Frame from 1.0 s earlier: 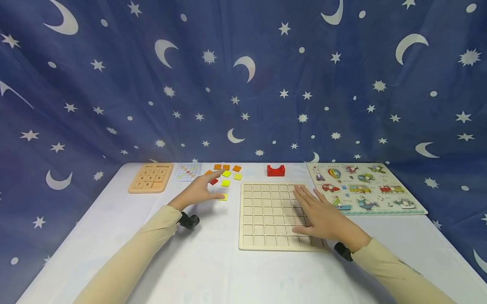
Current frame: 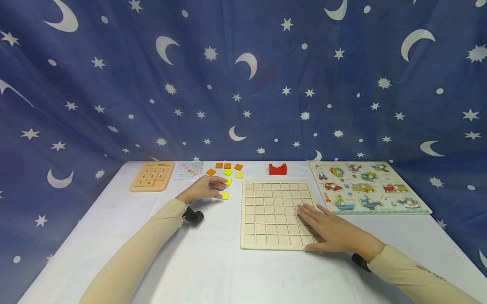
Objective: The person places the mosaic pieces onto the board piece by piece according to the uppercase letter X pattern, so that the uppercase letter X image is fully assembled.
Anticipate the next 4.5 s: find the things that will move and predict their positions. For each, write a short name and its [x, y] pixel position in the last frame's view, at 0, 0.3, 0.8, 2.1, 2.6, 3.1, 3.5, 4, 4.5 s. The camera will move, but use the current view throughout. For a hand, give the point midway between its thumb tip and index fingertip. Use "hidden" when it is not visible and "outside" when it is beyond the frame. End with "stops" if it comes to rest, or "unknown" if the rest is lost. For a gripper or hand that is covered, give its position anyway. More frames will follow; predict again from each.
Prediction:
left hand: [224, 189] [225, 191] [226, 191] [211, 170] [212, 172] [218, 174] [217, 174] [217, 175] [213, 180]

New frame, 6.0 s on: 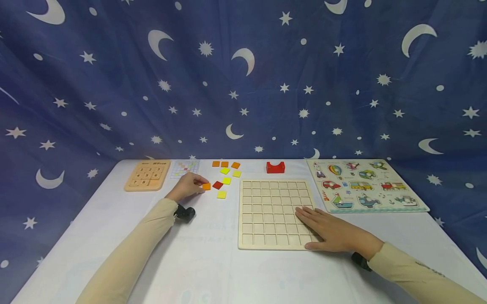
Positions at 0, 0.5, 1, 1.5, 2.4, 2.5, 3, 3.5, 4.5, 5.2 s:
orange square tile: [206, 187] [206, 186] [206, 186] [207, 186] [226, 181] [230, 181] [247, 182] [253, 188] [254, 193] [254, 193]
left hand: [206, 188] [206, 188] [205, 187] [205, 187] [225, 183] [229, 182] [246, 184] [251, 189] [253, 193] [253, 195]

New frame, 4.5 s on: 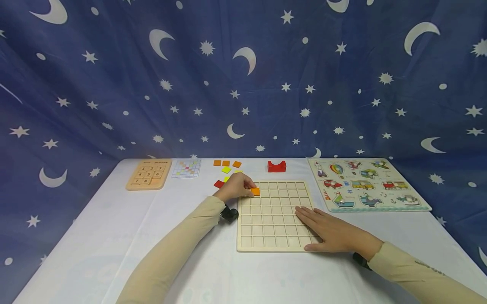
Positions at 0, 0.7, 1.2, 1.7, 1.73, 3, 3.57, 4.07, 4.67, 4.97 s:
orange square tile: [218, 163] [218, 163] [218, 163] [218, 163] [218, 163] [218, 163] [217, 163] [219, 165] [216, 170] [214, 174]
left hand: [254, 192] [254, 194] [254, 194] [249, 183] [249, 181] [219, 160] [218, 163] [218, 165] [215, 171] [213, 174]

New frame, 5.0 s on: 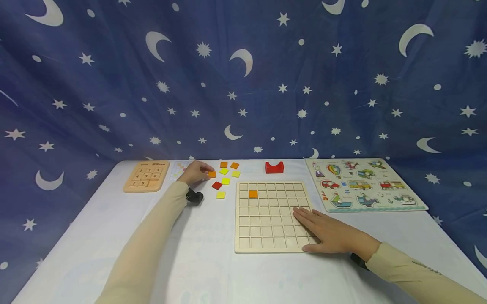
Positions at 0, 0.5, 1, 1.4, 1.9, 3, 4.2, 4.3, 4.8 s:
orange square tile: [212, 175] [208, 181] [207, 182] [207, 183] [207, 184] [240, 187] [264, 200] stops
left hand: [211, 175] [207, 181] [206, 182] [207, 183] [207, 185] [238, 188] [263, 201] stops

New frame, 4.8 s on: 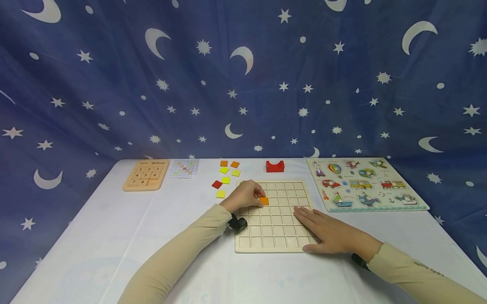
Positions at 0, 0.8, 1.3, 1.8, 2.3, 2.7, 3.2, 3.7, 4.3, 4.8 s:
left hand: [264, 203] [262, 201] [250, 202] [228, 197] [215, 187] [215, 184] [217, 185] [214, 187] [210, 188] [209, 188]

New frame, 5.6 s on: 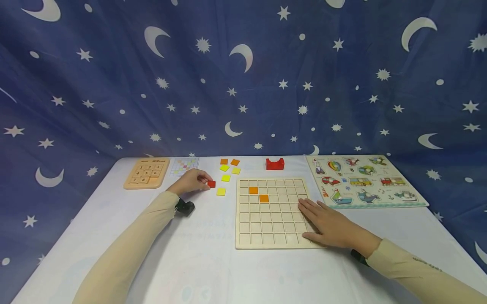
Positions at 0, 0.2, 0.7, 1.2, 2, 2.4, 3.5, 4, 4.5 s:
red square tile: [212, 184] [212, 184] [212, 183] [223, 179] [251, 191] [258, 195] [273, 204] stops
left hand: [210, 185] [210, 185] [211, 185] [222, 182] [250, 193] [258, 197] [272, 205] stops

